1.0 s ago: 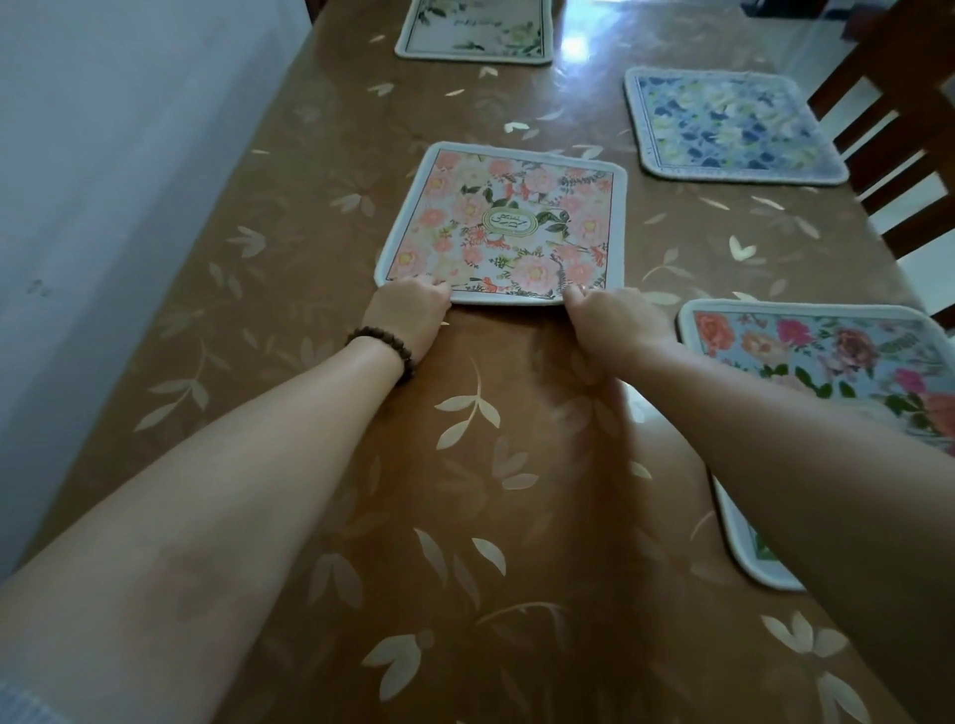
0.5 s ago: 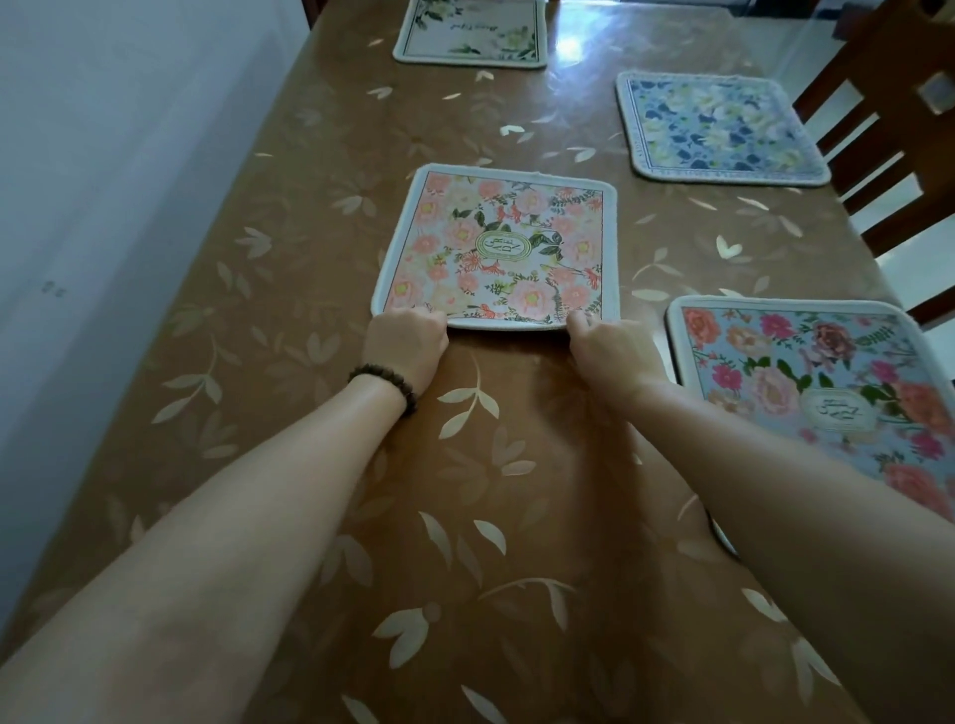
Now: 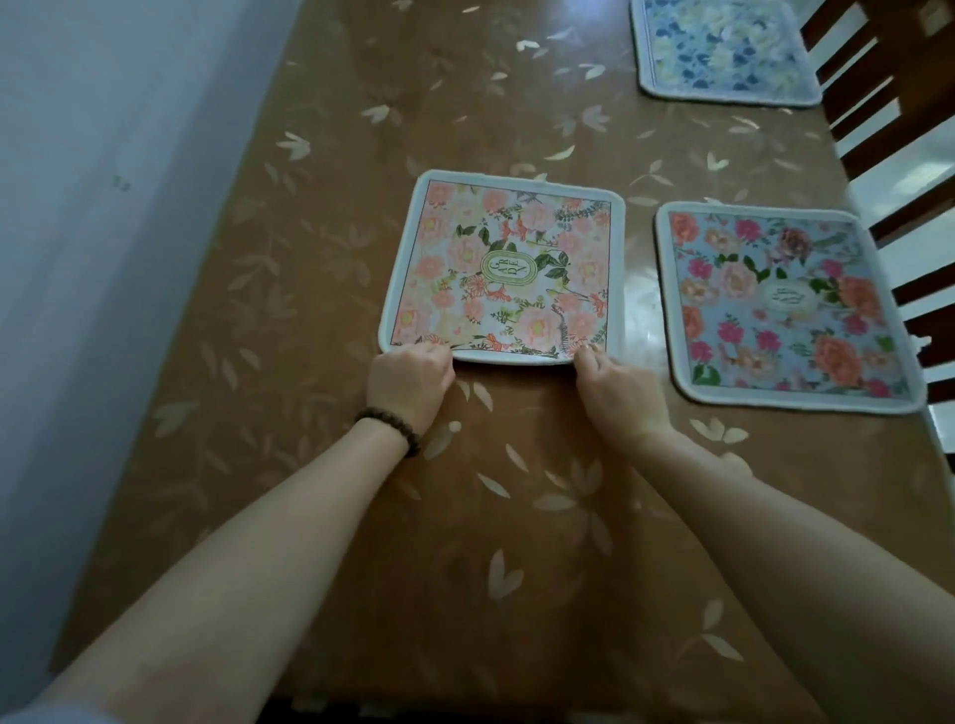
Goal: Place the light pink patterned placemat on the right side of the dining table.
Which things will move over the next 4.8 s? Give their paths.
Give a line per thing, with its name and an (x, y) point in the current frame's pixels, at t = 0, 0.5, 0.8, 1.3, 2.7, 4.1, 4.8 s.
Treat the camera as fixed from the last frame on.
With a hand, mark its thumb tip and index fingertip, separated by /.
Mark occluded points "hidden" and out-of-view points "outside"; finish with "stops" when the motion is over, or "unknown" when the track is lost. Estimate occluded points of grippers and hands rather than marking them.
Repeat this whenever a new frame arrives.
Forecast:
light pink floral placemat: (509, 267) (499, 416) (498, 421) (475, 404) (478, 418) (496, 528) (498, 528)
left hand: (448, 354)/(440, 361) (407, 530)/(408, 525) (462, 562)/(397, 491) (442, 484)/(378, 417) (443, 495)/(376, 426) (434, 603)/(392, 519) (429, 589)/(400, 511)
right hand: (600, 379)/(595, 372) (592, 576)/(585, 554) (553, 535)/(576, 464) (487, 542)/(539, 479) (541, 445)/(577, 380) (564, 600)/(607, 534) (562, 600)/(600, 538)

